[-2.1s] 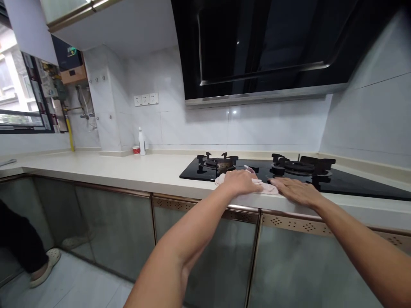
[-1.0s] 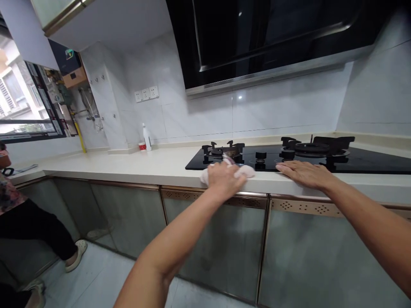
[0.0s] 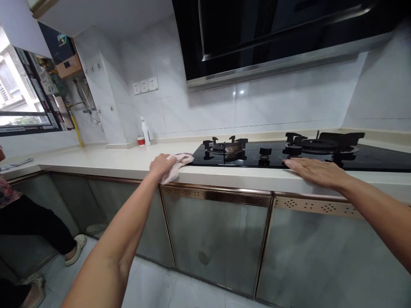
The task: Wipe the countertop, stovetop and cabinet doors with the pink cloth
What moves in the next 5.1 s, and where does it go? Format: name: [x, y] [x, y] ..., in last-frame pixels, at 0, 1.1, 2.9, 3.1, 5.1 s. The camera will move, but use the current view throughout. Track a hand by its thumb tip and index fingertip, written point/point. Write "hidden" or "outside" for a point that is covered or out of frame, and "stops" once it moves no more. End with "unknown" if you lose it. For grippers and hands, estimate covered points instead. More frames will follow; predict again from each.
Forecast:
pink cloth: [175, 166] [275, 180] outside [317, 159] outside
left hand: [177, 158]/[173, 161] [303, 171]/[285, 162] [216, 156]/[211, 158] [217, 157]/[212, 159] [211, 156]/[207, 157]

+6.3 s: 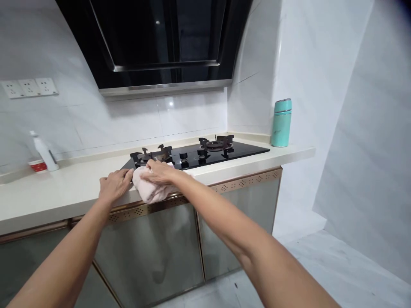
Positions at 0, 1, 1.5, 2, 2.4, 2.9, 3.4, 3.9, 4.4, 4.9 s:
pink cloth: [150, 186] [172, 182] [189, 176] [149, 173] [132, 173] [172, 169] [113, 177] [123, 180] [178, 169] [160, 174]
right hand: [142, 177]/[147, 170] [164, 165]/[165, 163] [213, 156]/[214, 160] [214, 157]/[213, 160] stops

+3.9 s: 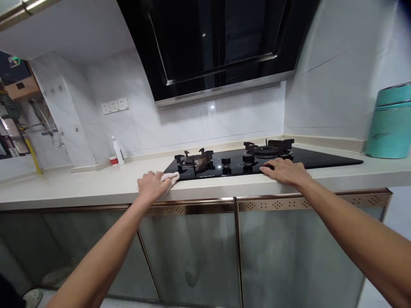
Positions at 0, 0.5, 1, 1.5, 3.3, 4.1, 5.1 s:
pink cloth: [169, 178] [220, 173] [201, 176] [143, 182] [143, 189] [230, 178] [198, 180]
left hand: [167, 179]/[162, 178] [253, 181]/[248, 175] [197, 180]/[193, 178] [140, 183]/[134, 179] [143, 183]/[141, 185] [240, 176]/[229, 172] unknown

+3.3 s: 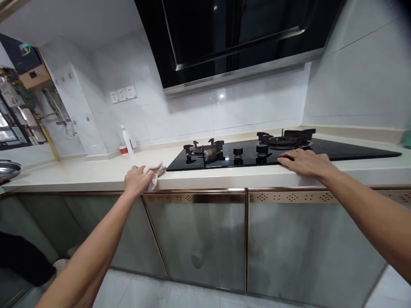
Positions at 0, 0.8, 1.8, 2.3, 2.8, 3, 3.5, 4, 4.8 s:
pink cloth: [153, 175] [246, 166] [209, 168] [193, 169] [257, 173] [242, 161] [176, 161] [153, 167] [261, 166]
left hand: [153, 169]/[151, 171] [255, 165]/[242, 160] unknown

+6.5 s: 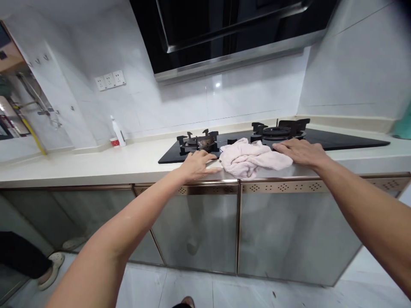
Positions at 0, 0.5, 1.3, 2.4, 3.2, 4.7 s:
pink cloth: [249, 158] [238, 161] [330, 141] hidden [219, 155] [237, 160]
right hand: [274, 144]/[273, 151] [228, 157]/[229, 148] [322, 134]/[345, 133] unknown

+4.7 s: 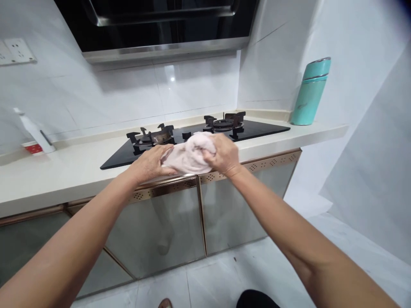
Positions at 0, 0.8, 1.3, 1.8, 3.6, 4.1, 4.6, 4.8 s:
pink cloth: [191, 156] [183, 161] [217, 157] [261, 134] [170, 162] [183, 165] [252, 136] [261, 132]
left hand: [176, 173]/[173, 147] [168, 149]/[170, 154] [172, 154]/[170, 155] [174, 156]/[171, 155] [166, 150]/[161, 134] [167, 150]/[167, 152] [171, 154]/[168, 157] [172, 153]/[169, 156]
right hand: [202, 149]/[203, 139] [180, 167]/[185, 151] [227, 162]/[230, 147] [258, 123]/[261, 121] [157, 155]/[160, 146] [181, 155]/[182, 149] [257, 128]/[261, 126] [265, 126]/[273, 123]

